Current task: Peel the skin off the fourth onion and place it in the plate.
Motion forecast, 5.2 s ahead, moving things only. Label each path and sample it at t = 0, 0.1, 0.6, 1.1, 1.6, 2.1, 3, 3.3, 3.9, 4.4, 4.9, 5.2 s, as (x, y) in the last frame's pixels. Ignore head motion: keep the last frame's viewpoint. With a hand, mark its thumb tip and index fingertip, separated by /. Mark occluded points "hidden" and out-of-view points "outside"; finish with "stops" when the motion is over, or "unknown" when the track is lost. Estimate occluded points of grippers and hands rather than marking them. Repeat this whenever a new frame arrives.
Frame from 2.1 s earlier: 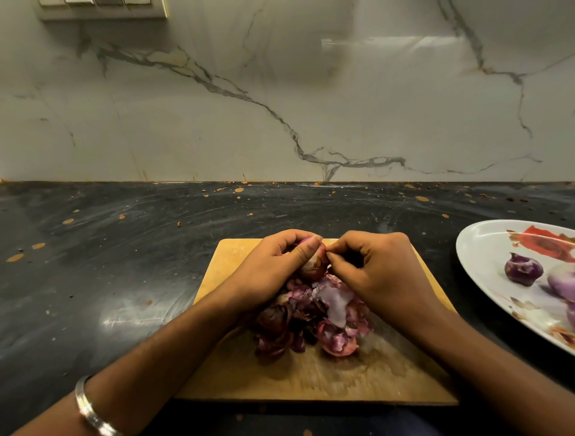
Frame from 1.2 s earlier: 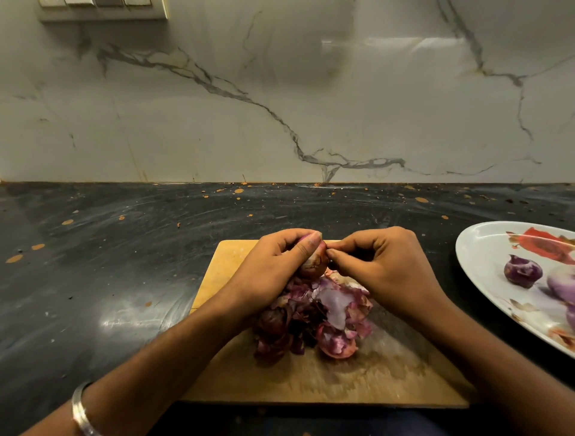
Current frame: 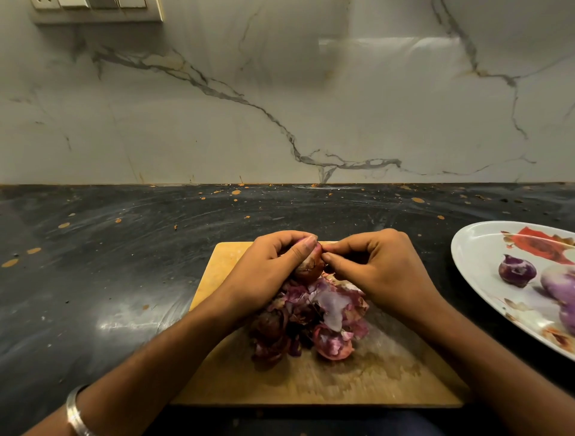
small red onion: (308, 263) (310, 265) (310, 258) (311, 258) (307, 253) (305, 249) (317, 257) (315, 255) (310, 254) (313, 248) (306, 251) (308, 254)
left hand: (315, 241)/(328, 244) (316, 242)/(329, 245) (314, 241)/(323, 236) (302, 238)/(322, 233) (292, 234)/(316, 226) (294, 231)/(306, 229) (325, 255)/(323, 239) (311, 246)/(321, 232) (300, 236)/(317, 229) (296, 233)/(313, 222) (299, 233)/(314, 238) (303, 236)/(310, 237)
right hand: (326, 257)/(319, 246) (327, 257)/(319, 250) (328, 251)/(328, 257) (335, 246)/(335, 247) (333, 265)/(332, 264) (328, 248)/(331, 250) (331, 252)/(336, 262) (338, 247)/(338, 253) (331, 245)/(325, 242) (343, 243)/(333, 241) (327, 244)/(323, 236) (328, 245)/(322, 246)

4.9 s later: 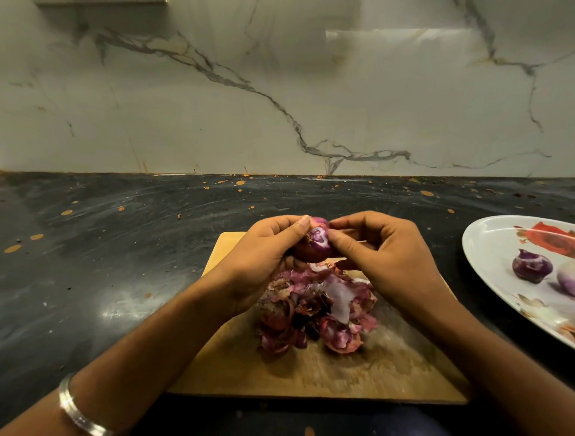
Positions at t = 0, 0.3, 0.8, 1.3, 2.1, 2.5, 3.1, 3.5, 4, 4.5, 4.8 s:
small red onion: (313, 240) (315, 243) (316, 249) (318, 247) (317, 241) (318, 246) (318, 245) (316, 242) (309, 226) (311, 235) (317, 244)
left hand: (306, 221)/(322, 227) (311, 225)/(317, 226) (327, 238)/(316, 233) (327, 238)/(316, 232) (321, 236)/(312, 226) (322, 236)/(316, 229) (312, 231)/(319, 226) (305, 224)/(321, 222) (292, 214)/(312, 207) (301, 223)/(314, 218) (313, 236)/(316, 224)
right hand: (335, 234)/(331, 226) (336, 234)/(330, 235) (334, 240)/(326, 234) (339, 237)/(334, 244) (334, 233)/(322, 232) (335, 237)/(325, 237) (344, 235)/(332, 237) (344, 232)/(336, 237) (344, 247)/(334, 247) (338, 239)/(329, 236) (335, 236)/(323, 232)

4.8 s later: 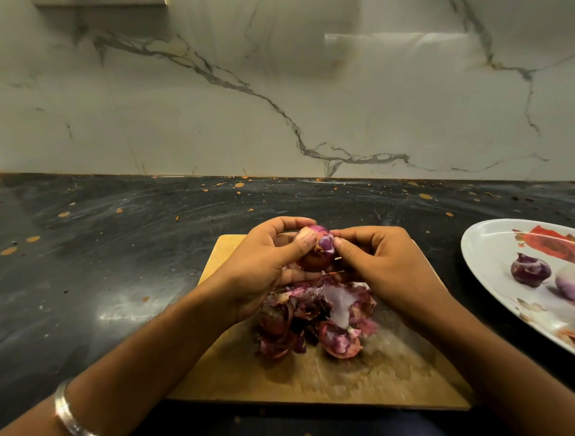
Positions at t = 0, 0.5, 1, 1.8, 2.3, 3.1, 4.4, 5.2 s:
small red onion: (316, 247) (320, 249) (315, 243) (317, 249) (318, 243) (318, 241) (304, 233) (300, 236)
left hand: (312, 240)/(316, 227) (326, 254)/(320, 229) (312, 234)/(313, 223) (316, 239)/(321, 226) (308, 231)/(320, 222) (305, 226)/(321, 212) (290, 211)/(321, 226) (291, 228)/(308, 219)
right hand: (334, 240)/(322, 235) (339, 246)/(323, 242) (337, 239)/(323, 234) (332, 243)/(326, 241) (339, 238)/(329, 238) (342, 246)/(335, 242) (325, 241)/(324, 245) (316, 267)/(316, 267)

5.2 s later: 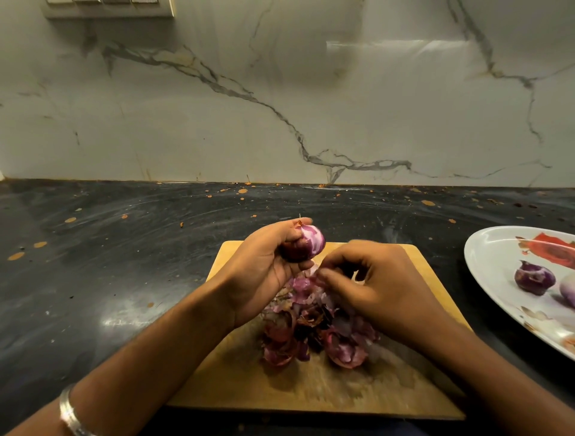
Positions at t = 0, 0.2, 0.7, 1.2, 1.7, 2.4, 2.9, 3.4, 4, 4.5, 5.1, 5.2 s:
small red onion: (304, 243) (310, 245) (320, 253) (321, 254) (320, 252) (315, 247) (320, 247) (321, 245) (311, 240) (314, 234) (307, 222) (305, 227)
left hand: (294, 235)/(312, 226) (311, 236)/(319, 221) (328, 261)/(329, 228) (332, 271)/(333, 235) (330, 267)/(330, 231) (324, 253)/(320, 224) (331, 258)/(323, 224) (320, 244)/(323, 225) (314, 235)/(318, 224) (301, 219)/(323, 228) (290, 214)/(310, 217) (293, 219)/(308, 218)
right hand: (319, 274)/(319, 274) (334, 242)/(337, 241) (338, 244)/(325, 244) (338, 249)/(331, 247) (341, 247)/(328, 235) (333, 239)/(318, 237) (341, 242)/(320, 236) (342, 238)/(326, 236) (337, 237)/(325, 230) (348, 236)/(332, 235) (348, 244)/(332, 243) (344, 249)/(326, 257)

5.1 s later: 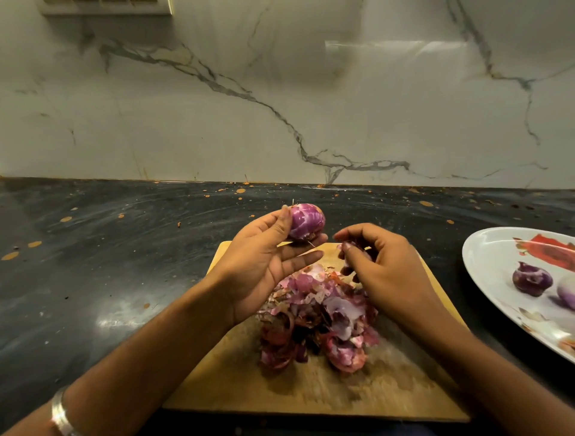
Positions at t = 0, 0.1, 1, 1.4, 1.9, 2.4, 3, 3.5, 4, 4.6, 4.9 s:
small red onion: (305, 222) (303, 227) (318, 250) (319, 252) (322, 251) (322, 252) (323, 253) (326, 246) (314, 245) (317, 249) (319, 249)
left hand: (289, 214)/(308, 218) (292, 220)/(307, 218) (331, 273)/(324, 229) (335, 281)/(328, 233) (335, 276)/(329, 232) (338, 279)/(330, 233) (336, 278)/(332, 233) (329, 267)/(330, 224) (326, 265)/(321, 224) (329, 272)/(323, 227) (333, 271)/(327, 226)
right hand: (346, 245)/(331, 244) (343, 250)/(325, 258) (338, 241)/(327, 228) (340, 246)/(331, 254) (345, 241)/(333, 243) (344, 240)/(330, 242) (343, 234)/(337, 244) (363, 230)/(353, 235) (343, 235)/(331, 232) (334, 238)/(326, 243) (340, 241)/(329, 242)

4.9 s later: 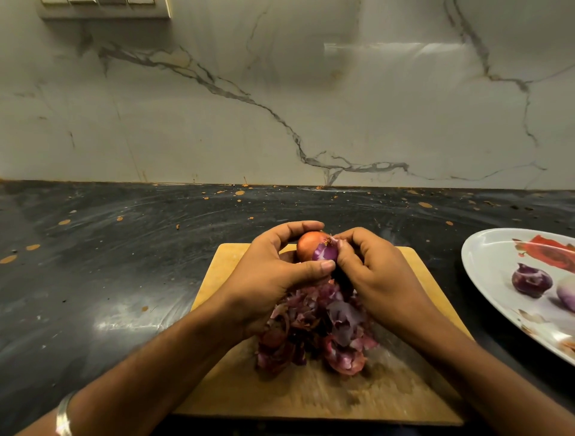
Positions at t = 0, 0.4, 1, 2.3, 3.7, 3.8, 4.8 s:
small red onion: (317, 251) (316, 248) (321, 245) (315, 240) (317, 247) (317, 248) (313, 239)
left hand: (331, 273)/(325, 228) (318, 253)/(320, 224) (329, 262)/(319, 225) (311, 238)/(319, 220) (313, 241)/(320, 224) (313, 242)/(320, 225) (309, 236)/(314, 216)
right hand: (338, 243)/(327, 244) (336, 248)/(324, 239) (338, 249)/(320, 243) (331, 257)/(320, 236) (336, 239)/(325, 237) (338, 240)/(326, 238) (329, 236)/(319, 222)

